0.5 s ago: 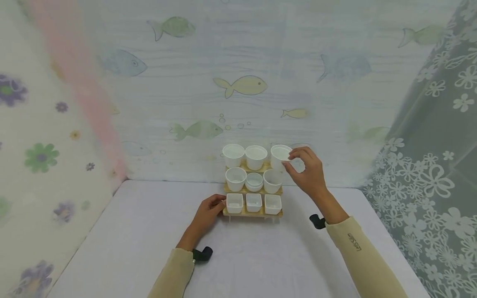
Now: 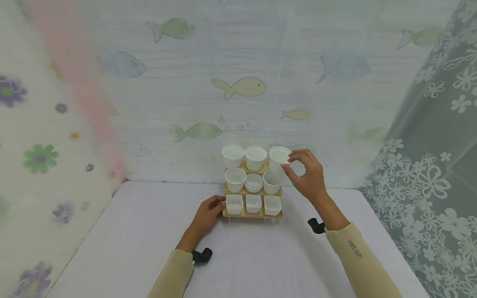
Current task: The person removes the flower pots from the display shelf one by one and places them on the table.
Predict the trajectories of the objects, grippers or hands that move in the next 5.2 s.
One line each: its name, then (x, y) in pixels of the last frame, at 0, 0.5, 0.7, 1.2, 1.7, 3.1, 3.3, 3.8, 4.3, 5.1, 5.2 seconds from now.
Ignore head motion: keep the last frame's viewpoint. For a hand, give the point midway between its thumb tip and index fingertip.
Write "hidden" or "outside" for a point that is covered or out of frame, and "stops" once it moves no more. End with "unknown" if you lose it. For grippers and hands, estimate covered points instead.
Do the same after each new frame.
round white flower pot: (279, 159) (280, 161) (280, 164) (277, 168) (275, 177) (256, 194) (253, 192) (247, 197) (243, 200) (240, 215) (239, 216)
right hand: (284, 163) (286, 165) (286, 169) (283, 174) (280, 183) (262, 201) (259, 200) (254, 203) (249, 209) (246, 225) (245, 225)

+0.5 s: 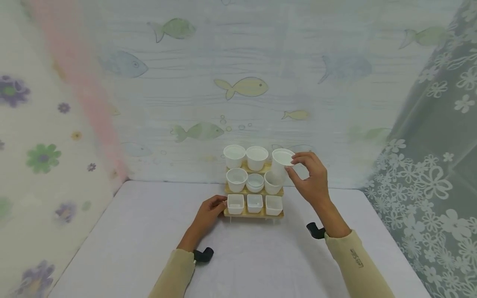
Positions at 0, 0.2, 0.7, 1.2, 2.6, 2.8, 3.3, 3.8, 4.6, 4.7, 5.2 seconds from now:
round white flower pot: (282, 161) (282, 164) (279, 168) (276, 178) (257, 194) (254, 192) (248, 197) (244, 200) (241, 215) (240, 216) (241, 230)
right hand: (287, 165) (288, 169) (284, 174) (281, 183) (263, 201) (260, 200) (255, 204) (250, 209) (247, 225) (246, 225) (248, 240)

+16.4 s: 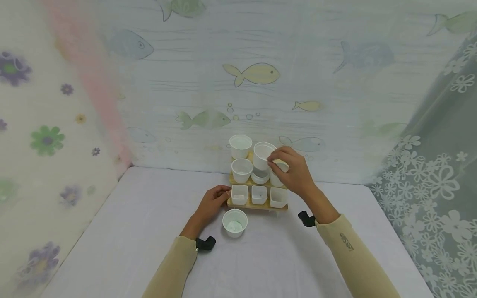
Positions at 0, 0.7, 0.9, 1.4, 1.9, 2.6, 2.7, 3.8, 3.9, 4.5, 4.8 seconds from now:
round white flower pot: (264, 155) (263, 161) (263, 163) (263, 169) (263, 176) (266, 190) (267, 192) (276, 227) (277, 228) (282, 241) (280, 243)
left hand: (230, 192) (230, 192) (229, 192) (229, 191) (229, 191) (230, 194) (229, 194) (231, 206) (231, 206) (233, 213) (233, 214)
right hand: (266, 162) (266, 171) (266, 172) (267, 178) (267, 186) (270, 204) (270, 205) (282, 240) (282, 241) (287, 254) (284, 256)

